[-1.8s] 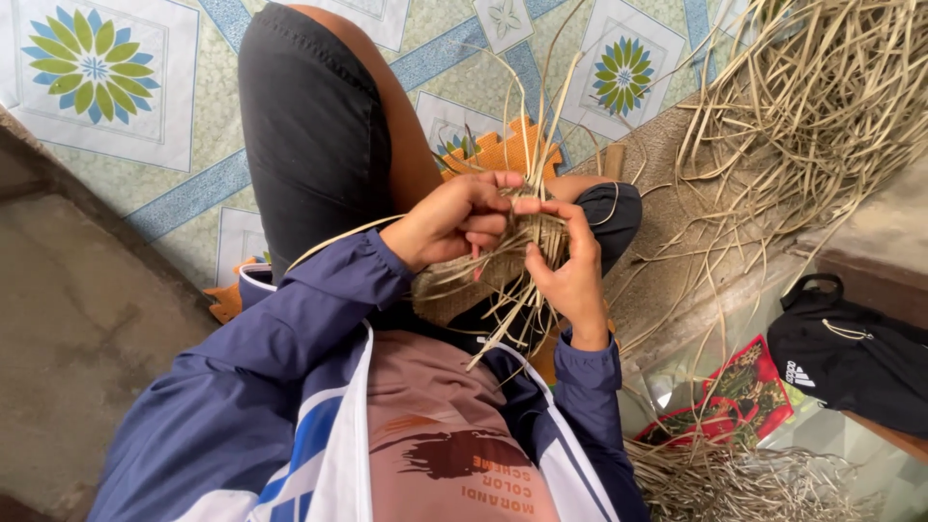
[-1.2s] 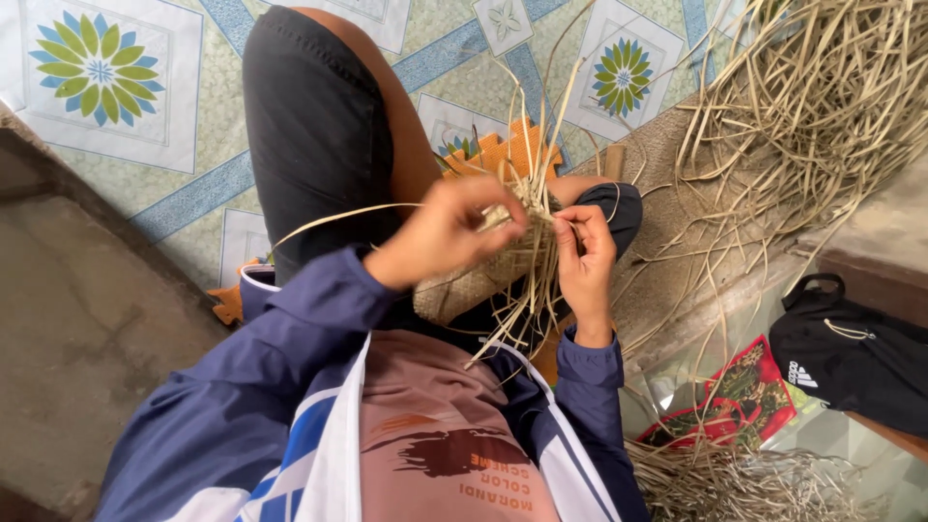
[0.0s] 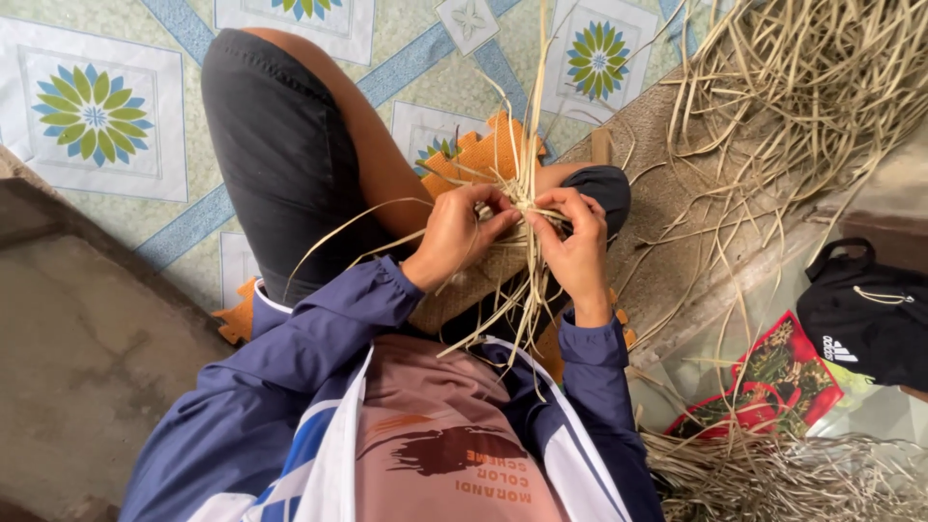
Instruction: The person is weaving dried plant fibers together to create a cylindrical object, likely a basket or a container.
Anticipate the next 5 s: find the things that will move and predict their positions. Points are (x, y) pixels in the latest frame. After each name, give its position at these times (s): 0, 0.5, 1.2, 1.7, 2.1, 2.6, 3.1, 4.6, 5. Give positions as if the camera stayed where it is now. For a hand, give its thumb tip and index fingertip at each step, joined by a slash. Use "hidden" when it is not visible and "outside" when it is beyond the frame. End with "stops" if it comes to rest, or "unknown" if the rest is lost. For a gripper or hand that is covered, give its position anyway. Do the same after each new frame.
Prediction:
woven straw cylindrical basket: (490, 261) (474, 266) (461, 269) (463, 267) (473, 245) (456, 255) (456, 254) (478, 258) (475, 264)
thin pink-handled weaving tool: hidden (461, 253) (300, 199) (287, 328) (337, 263) (373, 215) (370, 201) (434, 222) (434, 232)
left hand: (515, 219)/(507, 214) (476, 221)/(467, 215) (307, 214)/(289, 216) (356, 343)/(360, 340) (515, 276)/(502, 188) (474, 206)/(466, 205) (473, 199)/(467, 200) (513, 212)/(527, 184) (511, 222)/(525, 198)
right hand: (527, 216)/(540, 205) (516, 216)/(530, 200) (526, 237)/(532, 227) (511, 221)/(520, 205) (488, 192)/(500, 196) (495, 196)/(507, 198) (497, 197)/(510, 188) (683, 237)/(675, 209) (556, 219)/(567, 232)

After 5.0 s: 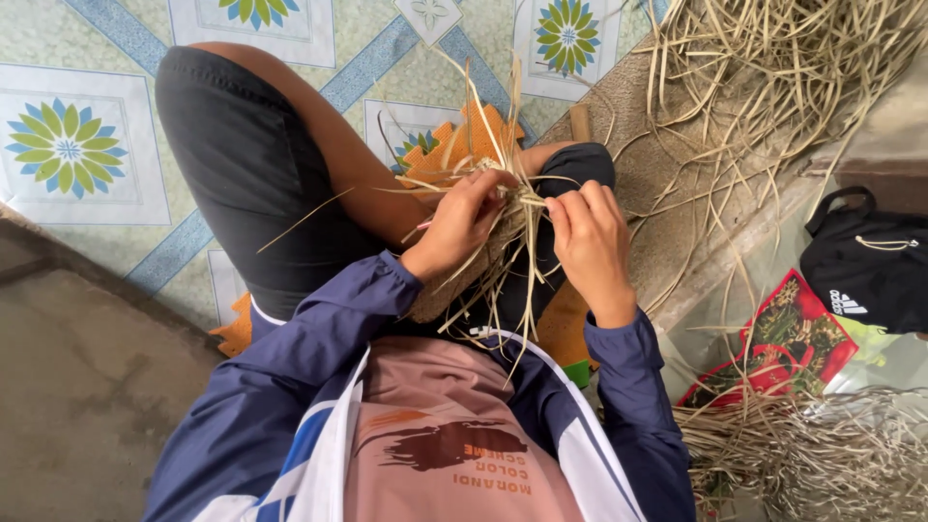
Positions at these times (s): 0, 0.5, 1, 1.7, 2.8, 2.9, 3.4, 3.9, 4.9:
woven straw cylindrical basket: (470, 252) (473, 248) (470, 247) (462, 251) (459, 253) (463, 253) (454, 258) (454, 243) (461, 226)
thin pink-handled weaving tool: (426, 225) (424, 226) (423, 222) (412, 192) hidden hidden (502, 156) (476, 129) (440, 139)
left hand: (503, 206)/(514, 181) (499, 197)/(510, 179) (497, 198)/(513, 186) (492, 200)/(502, 199) (500, 190)/(509, 167) (507, 204)/(509, 188) (502, 198)/(500, 187) (485, 167)/(494, 142) (470, 156)/(479, 136)
right hand: (546, 199)/(559, 210) (533, 197)/(540, 209) (537, 188)/(541, 196) (533, 197)/(541, 194) (524, 191)/(522, 187) (520, 192)/(519, 187) (506, 200)/(510, 181) (500, 189)/(508, 195) (379, 298)/(382, 304)

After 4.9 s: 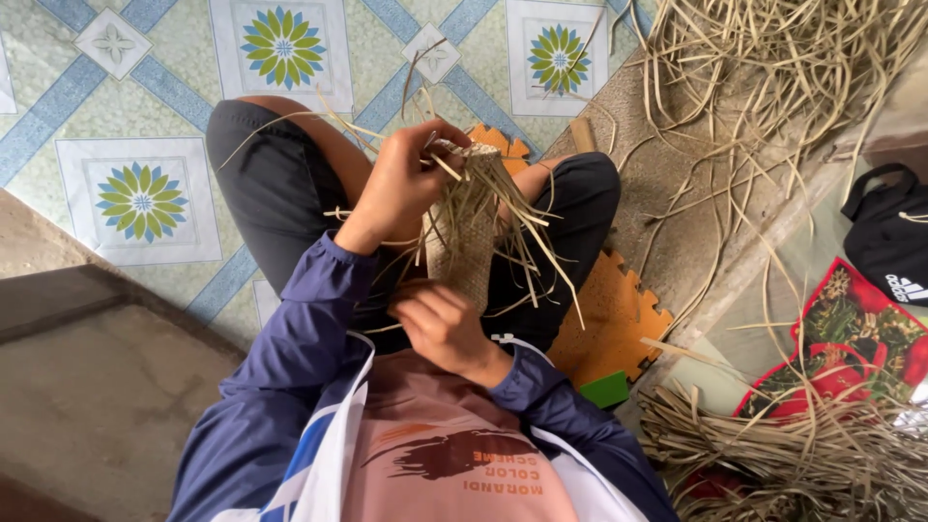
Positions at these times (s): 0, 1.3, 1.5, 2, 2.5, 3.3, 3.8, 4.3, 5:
woven straw cylindrical basket: (463, 229) (467, 249) (464, 245) (458, 238) (459, 238) (453, 173) (489, 198) (499, 216) (496, 215)
thin pink-handled weaving tool: (435, 151) hidden hidden hidden (447, 277) hidden hidden hidden hidden
left hand: (464, 163)/(471, 143) (466, 210)/(469, 128) (452, 197)/(456, 149) (445, 457)/(522, 453) (479, 200)/(490, 221) (430, 185)/(451, 174) (517, 257)/(537, 245) (518, 270)/(526, 266) (519, 264)/(528, 263)
right hand: (392, 304)/(396, 309) (511, 209)/(514, 212) (531, 211)/(520, 214) (506, 219)/(503, 219) (461, 273)/(467, 272) (557, 182)/(556, 177) (557, 253)/(568, 238) (544, 256)/(550, 248) (552, 251)/(554, 245)

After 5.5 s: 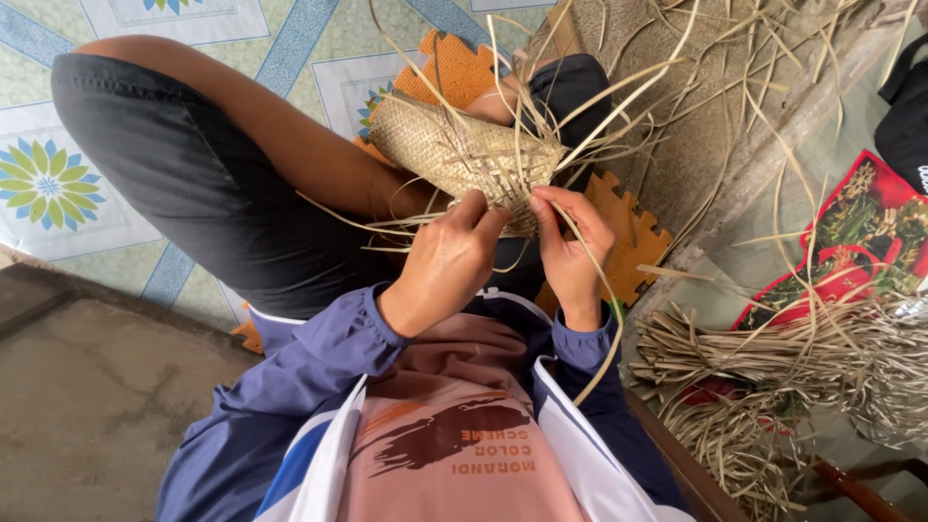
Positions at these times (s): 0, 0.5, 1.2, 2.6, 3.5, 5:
left hand: (488, 224)/(501, 216) (489, 217)/(495, 226) (498, 216)/(515, 206) (489, 224)/(505, 210) (520, 221)/(527, 205) (524, 211)/(549, 209)
right hand: (532, 199)/(532, 190) (527, 202)/(526, 193) (534, 193)/(540, 186) (523, 208)/(527, 197) (730, 200)/(729, 165) (568, 216)/(574, 209)

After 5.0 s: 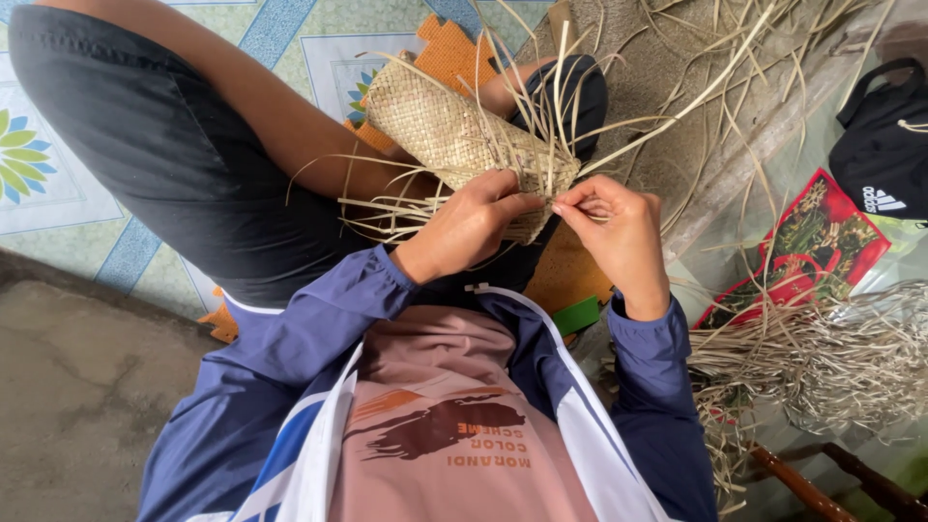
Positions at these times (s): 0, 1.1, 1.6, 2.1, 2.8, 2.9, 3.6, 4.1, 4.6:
woven straw cylindrical basket: (464, 139) (463, 144) (456, 147) (454, 147) (454, 144) (453, 142) (452, 141) (456, 136) (473, 199)
thin pink-handled weaving tool: hidden hidden hidden hidden hidden hidden hidden (399, 199) (462, 189)
left hand: (517, 201)/(542, 201) (508, 205)/(534, 193) (500, 208)/(507, 202) (494, 207)/(504, 207) (500, 196)/(510, 191) (498, 195)/(512, 188) (506, 220)/(495, 184) (499, 197)/(507, 184) (570, 229)/(577, 222)
right hand: (558, 209)/(565, 202) (548, 207)/(549, 196) (537, 206)/(534, 197) (526, 200)/(525, 181) (522, 205)/(549, 185) (517, 196)/(540, 173) (525, 176)/(536, 175) (519, 200)/(554, 169) (569, 243)/(595, 186)

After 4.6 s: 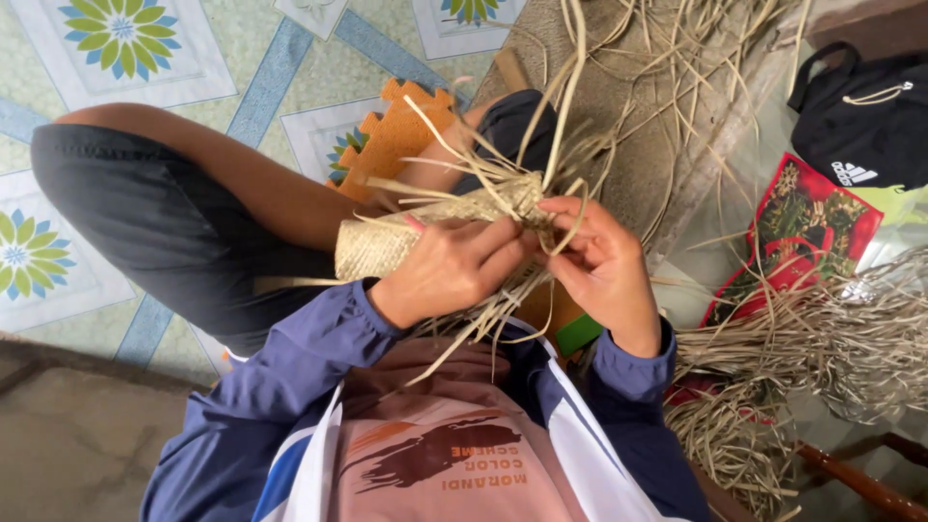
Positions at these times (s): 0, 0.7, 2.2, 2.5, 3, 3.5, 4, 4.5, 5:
woven straw cylindrical basket: (435, 232) (423, 240) (428, 244) (423, 196) (437, 172) (429, 172) (425, 184) (431, 181) (420, 181)
thin pink-handled weaving tool: (418, 225) (429, 334) hidden hidden (389, 246) (393, 250) (368, 274) (352, 305) hidden
left hand: (520, 245)/(528, 237) (461, 352)/(468, 345) (406, 185)/(343, 149) (455, 232)/(460, 215) (481, 210)/(486, 200) (484, 228)/(484, 222) (471, 262)/(453, 264) (441, 259)/(430, 256) (465, 221)/(461, 216)
right hand: (536, 259)/(548, 203) (492, 210)/(497, 179) (487, 215)/(488, 213) (527, 184)/(528, 188) (507, 199)/(510, 198) (506, 202)/(510, 196) (492, 214)/(507, 191) (496, 209)/(511, 192) (489, 218)/(499, 194)

